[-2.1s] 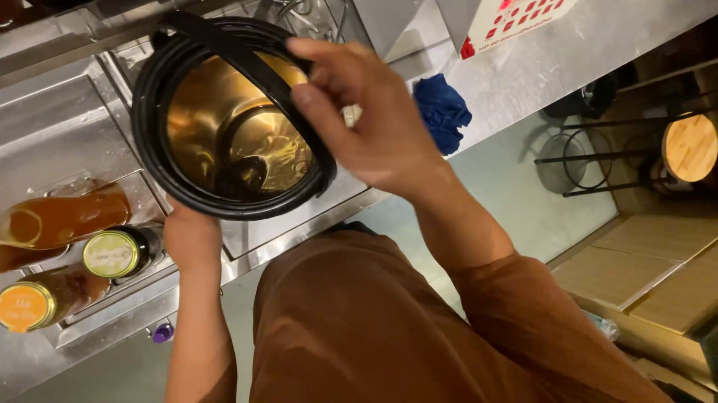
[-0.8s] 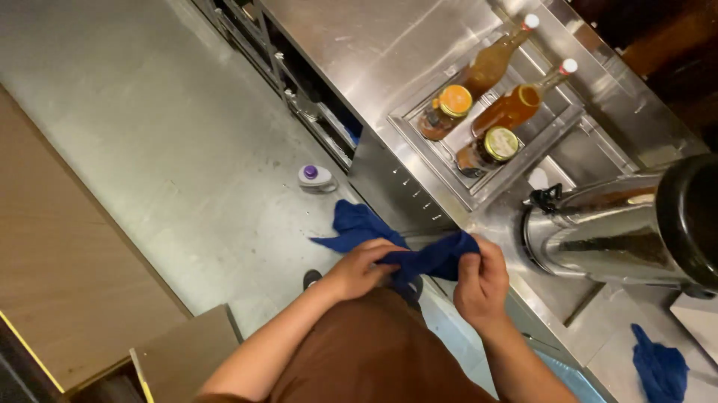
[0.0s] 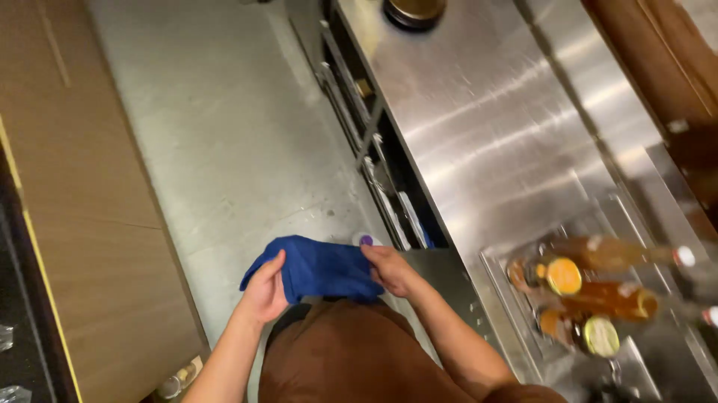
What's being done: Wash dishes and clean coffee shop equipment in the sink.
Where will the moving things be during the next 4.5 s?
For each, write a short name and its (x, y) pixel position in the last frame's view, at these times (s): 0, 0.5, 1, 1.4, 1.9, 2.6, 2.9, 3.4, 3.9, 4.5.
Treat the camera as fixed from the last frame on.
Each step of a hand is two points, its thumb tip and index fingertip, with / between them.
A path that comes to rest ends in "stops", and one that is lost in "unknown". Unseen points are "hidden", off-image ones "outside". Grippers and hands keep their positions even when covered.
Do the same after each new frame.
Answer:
blue cleaning cloth: (317, 270) (346, 174) (362, 117) (413, 89) (440, 143) (399, 35) (424, 112) (376, 22) (515, 163) (441, 35)
round gold and black lid: (414, 11) (414, 11) (414, 11) (414, 11) (414, 11) (414, 11) outside outside outside outside
left hand: (276, 251)/(306, 251) (313, 178)/(294, 166) (297, 115)/(302, 110) (381, 47)/(388, 48) (368, 62)/(376, 59) outside outside outside outside outside
right hand: (367, 250)/(360, 260) (393, 203)/(393, 173) (393, 167)/(398, 155) (452, 144)/(463, 143) (420, 136)/(443, 134) (374, 21)/(395, 9) (409, 112)/(431, 110) (347, 5)/outside (506, 147)/(528, 160) (403, 25)/(425, 16)

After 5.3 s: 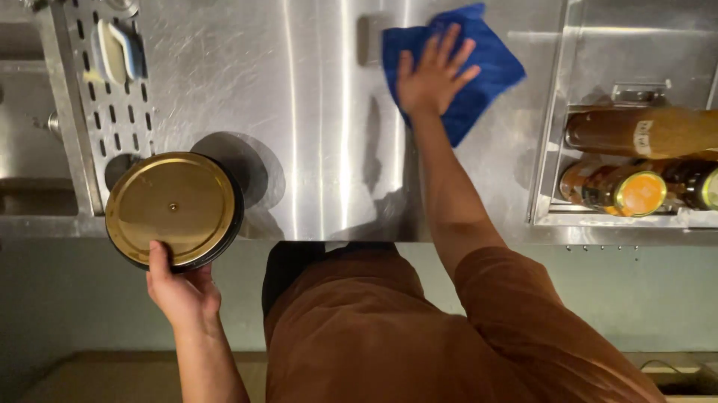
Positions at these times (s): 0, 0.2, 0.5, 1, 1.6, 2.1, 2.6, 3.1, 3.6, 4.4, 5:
blue cleaning cloth: (451, 73) (289, 155) (414, 151) (459, 148) (232, 176) (296, 96) (268, 108) (240, 120) (262, 193) (466, 156) (466, 156)
round gold and black lid: (174, 210) (145, 206) (140, 225) (130, 231) outside outside outside outside (53, 246) (160, 214) (209, 175)
swing-top bottle of yellow-brown syrup: (639, 133) (639, 133) (639, 133) (639, 133) (639, 133) (639, 133) (639, 133) (639, 133) (639, 133) (639, 133) (616, 124)
left hand: (151, 246)/(159, 234) (134, 254)/(138, 237) (132, 257)/(139, 236) (131, 251)/(143, 231) (54, 352)/(61, 329) (20, 330)/(17, 316) (35, 313)/(28, 301) (41, 300)/(39, 292) (73, 257)/(69, 246) (131, 224)/(130, 222) (175, 187)/(174, 186)
right hand: (392, 64)/(420, 37) (268, 194)/(257, 159) (391, 168)/(388, 137) (512, 136)/(525, 117) (202, 221)/(185, 187) (235, 115)/(226, 80) unknown

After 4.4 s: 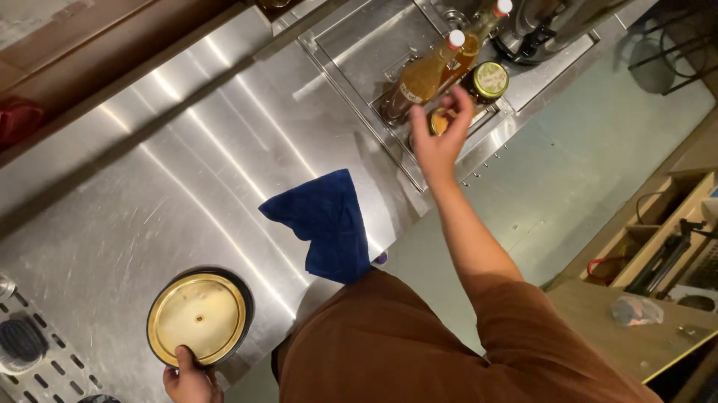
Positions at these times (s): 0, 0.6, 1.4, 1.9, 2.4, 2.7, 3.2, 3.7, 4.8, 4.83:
round gold and black lid: (200, 318) (223, 275) (279, 222) stops
swing-top bottle of yellow-brown syrup: (417, 82) (484, 52) (195, 39) (172, 11) outside outside (209, 3) outside stops
swing-top bottle of orange syrup: (467, 50) (467, 50) (467, 50) (467, 50) outside outside outside outside stops
jar with orange lid: (435, 124) (435, 124) (435, 124) (435, 124) (435, 124) (435, 124) (435, 124) (435, 124) outside outside
left hand: (181, 344)/(179, 345) (203, 293)/(202, 295) (227, 275)/(205, 277) (234, 89)/(158, 74) outside (269, 1)/outside (259, 10)/outside (306, 49)/(244, 38) (439, 111)/(431, 92) (437, 103)/(428, 86)
right hand: (411, 112)/(449, 90) (488, 15)/(496, 20) (154, 43)/(159, 18) outside outside outside outside outside outside outside

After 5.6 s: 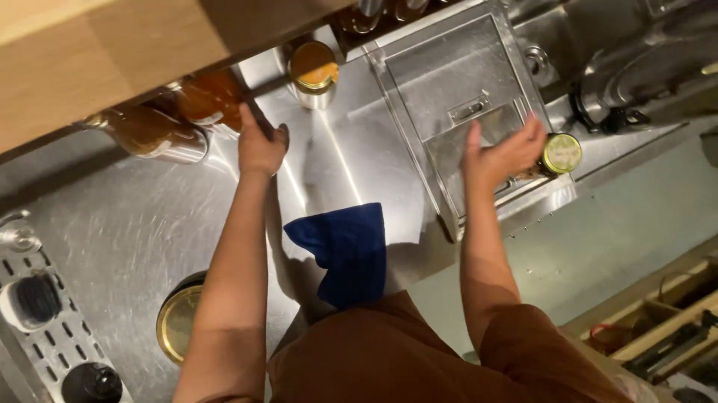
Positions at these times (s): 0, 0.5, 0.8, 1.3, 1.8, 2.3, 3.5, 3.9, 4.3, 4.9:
blue cleaning cloth: (344, 251) (344, 251) (344, 251) (344, 251) (289, 247) (388, 137) (389, 67) (378, 128) (405, 155) (422, 167)
dark jar with green lid: (553, 156) (503, 164) (347, 191) (104, 188) (176, 142) stops
left hand: (282, 129)/(239, 104) (256, 157)/(230, 134) (197, 265)/(172, 251) outside (197, 320)/(182, 309) (223, 317)/(208, 304) (228, 300)/(216, 287) (231, 295)/(223, 283) (234, 298)/(229, 286) (233, 300)/(230, 290)
right hand: (469, 124)/(528, 114) (492, 153)/(538, 138) (375, 188)/(402, 148) (141, 196)/(147, 146) (283, 260)/(273, 238) (379, 163)/(380, 143) (363, 72)/(374, 47) (377, 142)/(387, 130) (394, 145)/(410, 125) (436, 144)/(425, 142)

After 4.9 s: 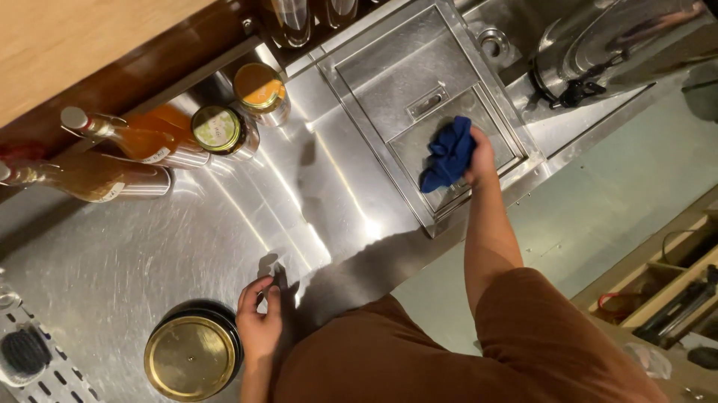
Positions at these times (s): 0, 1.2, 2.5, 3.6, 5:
blue cleaning cloth: (448, 154) (434, 146) (425, 145) (422, 157) (341, 191)
round gold and black lid: (192, 355) (192, 355) (192, 355) (192, 355) (180, 330)
left hand: (272, 290)/(268, 281) (271, 295)/(268, 286) (271, 299)/(269, 290) (275, 297)/(274, 290) (153, 343)/(155, 347)
right hand: (464, 127)/(452, 126) (427, 133)/(425, 119) (420, 113)/(431, 108) (419, 116)/(428, 114) (340, 209)/(338, 179)

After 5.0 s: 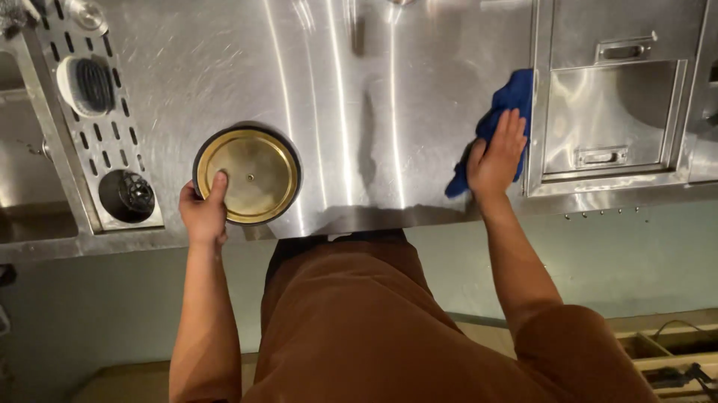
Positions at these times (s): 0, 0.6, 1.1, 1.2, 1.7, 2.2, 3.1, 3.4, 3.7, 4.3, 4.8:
blue cleaning cloth: (497, 129) (207, 168) (341, 174) (251, 166) (185, 97) hidden hidden hidden hidden hidden hidden
round gold and black lid: (248, 175) (59, 239) outside outside (2, 177) (517, 321) outside outside outside stops
left hand: (217, 173)/(210, 177) (37, 269)/(42, 257) (17, 253)/outside (18, 235)/outside (46, 211)/(5, 201) (431, 284)/(425, 261) (712, 100)/(692, 132) outside/(717, 120) outside outside outside
right hand: (469, 143)/(492, 113) (240, 201)/(222, 187) (333, 187)/(338, 164) (262, 197)/(254, 174) (217, 155)/(219, 115) (492, 308)/(471, 294) outside outside outside outside outside

